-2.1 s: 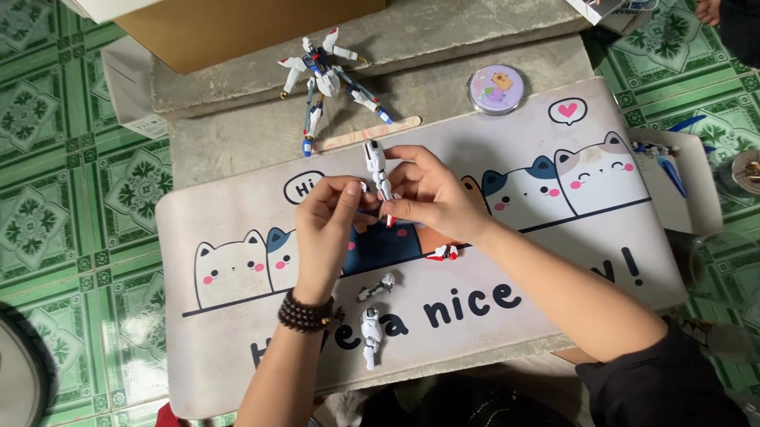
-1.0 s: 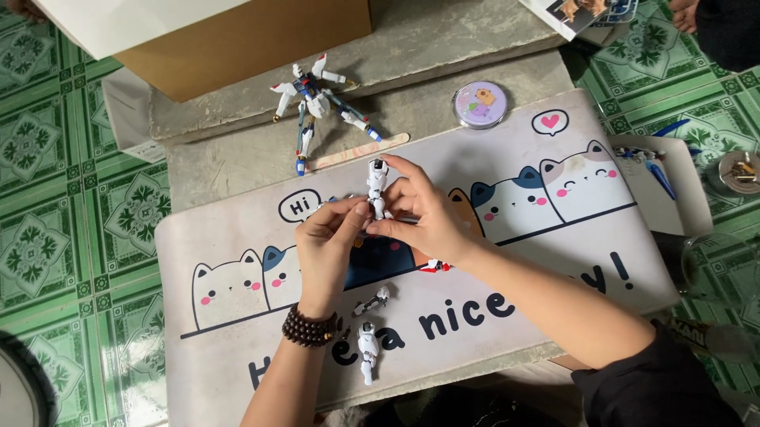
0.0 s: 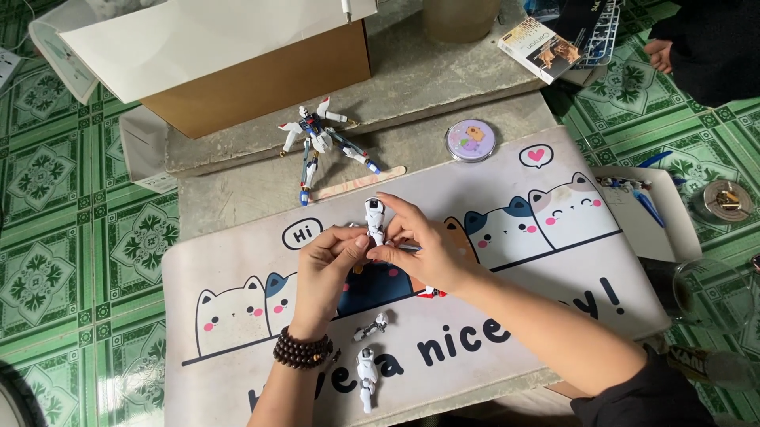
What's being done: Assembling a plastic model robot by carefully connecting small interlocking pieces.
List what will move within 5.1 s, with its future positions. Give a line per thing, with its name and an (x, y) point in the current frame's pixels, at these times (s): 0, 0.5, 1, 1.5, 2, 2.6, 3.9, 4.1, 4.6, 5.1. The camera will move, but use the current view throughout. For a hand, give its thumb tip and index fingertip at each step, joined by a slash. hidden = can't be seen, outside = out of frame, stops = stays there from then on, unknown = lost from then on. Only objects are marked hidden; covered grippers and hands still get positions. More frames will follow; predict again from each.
left hand: (367, 236)/(369, 232) (366, 238)/(364, 227) (372, 240)/(363, 208) (361, 237)/(353, 208) (362, 235)/(344, 205) (367, 241)/(368, 218) (364, 239)/(368, 228) (366, 240)/(369, 230) (360, 233)/(365, 225) (370, 235)/(360, 229)
right hand: (372, 253)/(381, 194) (374, 250)/(385, 187) (372, 252)/(386, 189) (371, 253)/(384, 190) (370, 255)/(384, 193) (374, 245)/(379, 196) (369, 243)/(377, 235) (369, 244)/(379, 237) (371, 236)/(372, 229) (372, 237)/(364, 227)

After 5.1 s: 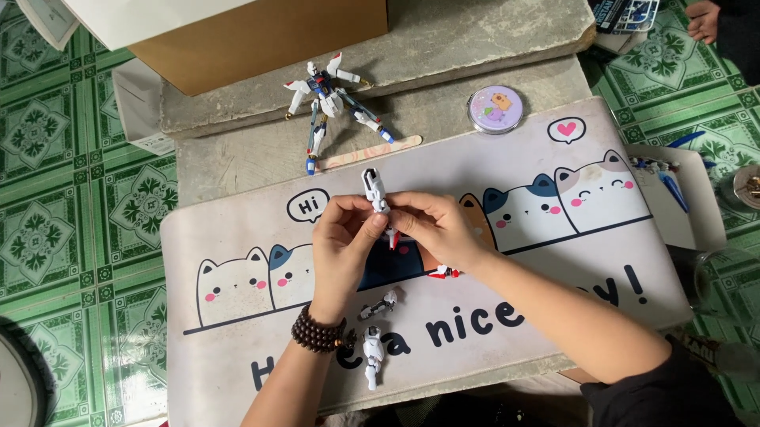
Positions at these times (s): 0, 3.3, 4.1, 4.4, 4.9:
white robot leg with red foot: (379, 202) (284, 193) (413, 142) (462, 112) (434, 116)
red and white robot foot piece: (444, 273) (444, 273) (444, 273) (443, 274) (417, 239)
left hand: (382, 213)/(371, 205) (282, 196)/(273, 173) (405, 279)/(396, 253) (434, 288)/(435, 261) (412, 250)/(403, 239)
right hand: (384, 214)/(375, 203) (651, 100)/(657, 102) (406, 114)/(408, 127) (451, 77)/(451, 87) (414, 100)/(388, 69)

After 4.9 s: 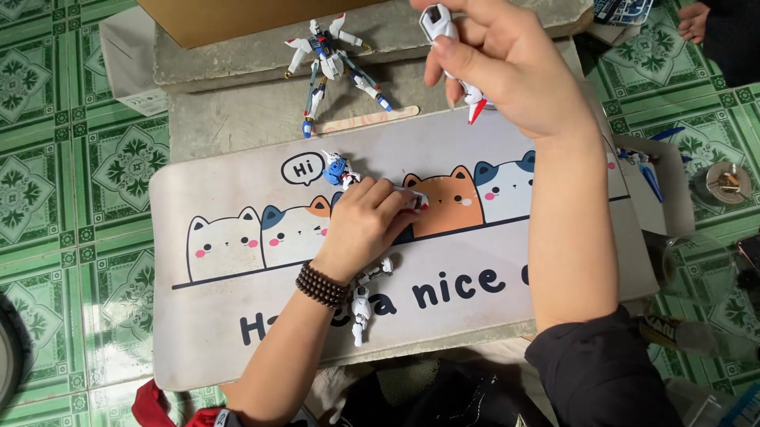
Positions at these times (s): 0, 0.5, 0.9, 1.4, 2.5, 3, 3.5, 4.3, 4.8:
white robot leg with red foot: (454, 62) (423, 110) (424, 145) (416, 149) (404, 132) (364, 133) (409, 111) (412, 132) (415, 134)
red and white robot foot piece: (417, 203) (413, 203) (414, 203) (404, 196) (410, 181) (438, 186) stops
small white armor piece: (374, 223) (374, 223) (374, 223) (374, 223) (374, 223) (374, 223) (374, 223) (378, 195) (380, 177)
left hand: (414, 209)/(406, 198) (416, 212)/(397, 207) (408, 211)/(405, 205) (405, 200)/(397, 194) (412, 193)/(399, 181) unknown
right hand: (437, 44)/(413, 10) (410, 102)/(402, 80) (423, 152)/(403, 127) (416, 156)/(405, 133) (401, 136)/(401, 122) (361, 131)/(359, 108) (420, 105)/(414, 92) (424, 119)/(410, 108) (426, 114)/(408, 102)

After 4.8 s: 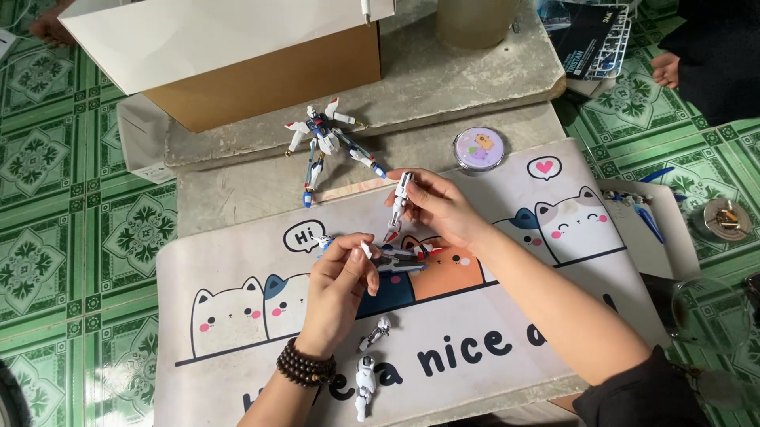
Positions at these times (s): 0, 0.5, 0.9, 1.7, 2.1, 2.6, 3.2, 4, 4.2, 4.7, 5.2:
white robot leg with red foot: (399, 204) (399, 207) (399, 206) (390, 215) (399, 211) (414, 187) (430, 173) (404, 246) (404, 258) (400, 264) (397, 271)
small white armor piece: (366, 249) (347, 244) (344, 245) (346, 251) (383, 241) (429, 228) (401, 230) (362, 233) (373, 240) (373, 250) (370, 254)
left hand: (357, 250)/(371, 239) (342, 247)/(356, 231) (338, 240)/(348, 228) (334, 243)/(356, 237) (349, 248)/(361, 246) (394, 267)/(398, 261) (422, 228)/(421, 224) (362, 237)/(364, 225) (371, 243)/(374, 232) (371, 255)/(377, 254) (368, 259)/(375, 260)
right hand: (407, 187)/(390, 174) (406, 192)/(390, 183) (407, 193)/(393, 181) (394, 209)/(389, 196) (403, 204)/(400, 192) (429, 175)/(423, 167) (447, 162)/(443, 159) (395, 232)/(381, 222) (378, 241)/(378, 241) (380, 247)/(376, 251) (379, 253)/(377, 258)

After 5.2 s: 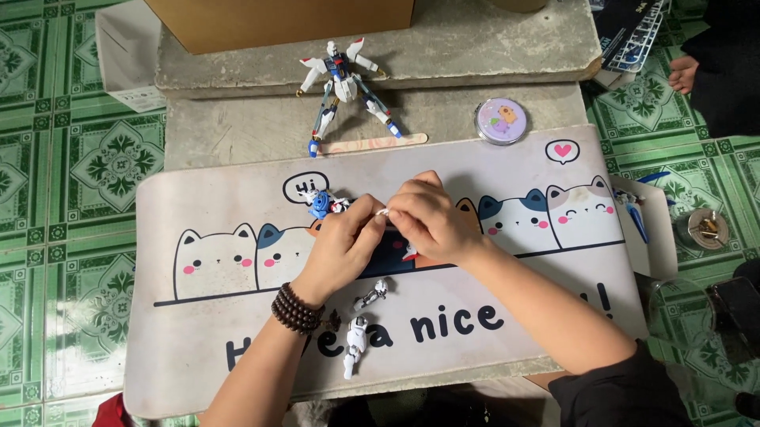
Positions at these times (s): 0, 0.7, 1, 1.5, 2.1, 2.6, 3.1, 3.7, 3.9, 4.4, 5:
white robot leg with red foot: (410, 232) (403, 203) (392, 199) (390, 202) (384, 206) (380, 209) (377, 213) (388, 202) (386, 207) stops
small white armor piece: (382, 212) (381, 206) (381, 204) (380, 199) (376, 191) (373, 196) (367, 211) (367, 203) (367, 201) (367, 194) (382, 208)
left hand: (378, 217)/(384, 220) (384, 210)/(391, 200) (380, 204)/(386, 189) (381, 207)/(383, 195) (371, 197)/(378, 180) (370, 202)/(375, 183) (352, 193)/(361, 191) (373, 205)/(387, 193) (376, 201)/(381, 187) (355, 187)/(369, 188) (368, 191)/(375, 189)
right hand: (393, 211)/(389, 217) (393, 210)/(408, 188) (393, 207)/(391, 187) (388, 208)/(386, 187) (391, 204)/(389, 188) (385, 211)/(381, 194) (380, 211)/(377, 197) (400, 182)/(392, 177) (400, 185)/(390, 178) (396, 193)/(389, 182) (394, 200)/(389, 179)

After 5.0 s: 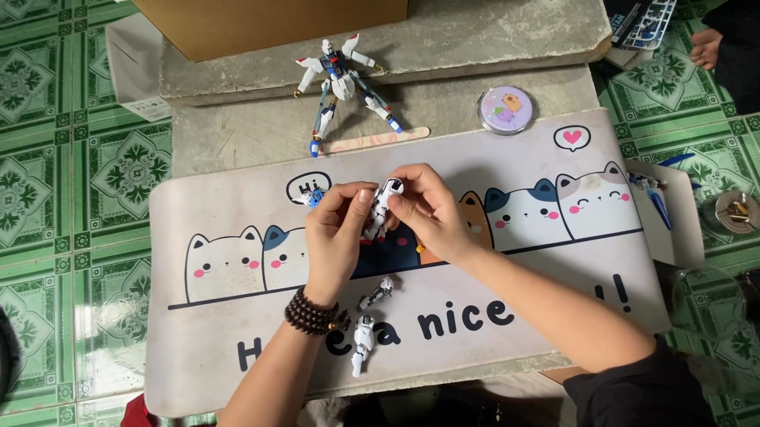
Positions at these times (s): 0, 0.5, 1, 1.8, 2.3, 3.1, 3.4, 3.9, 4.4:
white robot leg with red foot: (381, 208) (425, 225) (462, 232) (435, 246) (428, 249) (434, 248) (433, 241) (434, 257) (436, 250)
small white armor piece: (382, 205) (396, 215) (432, 193) (406, 215) (405, 214) (404, 222) (403, 230) stops
tiny yellow insert piece: (420, 249) (420, 249) (412, 236) (398, 213) (401, 214) hidden hidden hidden hidden
left hand: (367, 189)/(374, 187) (387, 204)/(396, 211) (412, 247)/(413, 242) (389, 207)/(397, 215) (393, 208)/(403, 210) (400, 223)/(401, 225) (398, 231)/(394, 236) (391, 235)/(387, 241) (401, 235)/(401, 237)
right hand: (393, 197)/(389, 175) (401, 200)/(402, 207) (438, 187)/(437, 198) (417, 206)/(414, 209) (408, 221)/(408, 215) (409, 231)/(408, 224) (408, 232)/(404, 230) (410, 233)/(407, 215) (410, 232)/(408, 232)

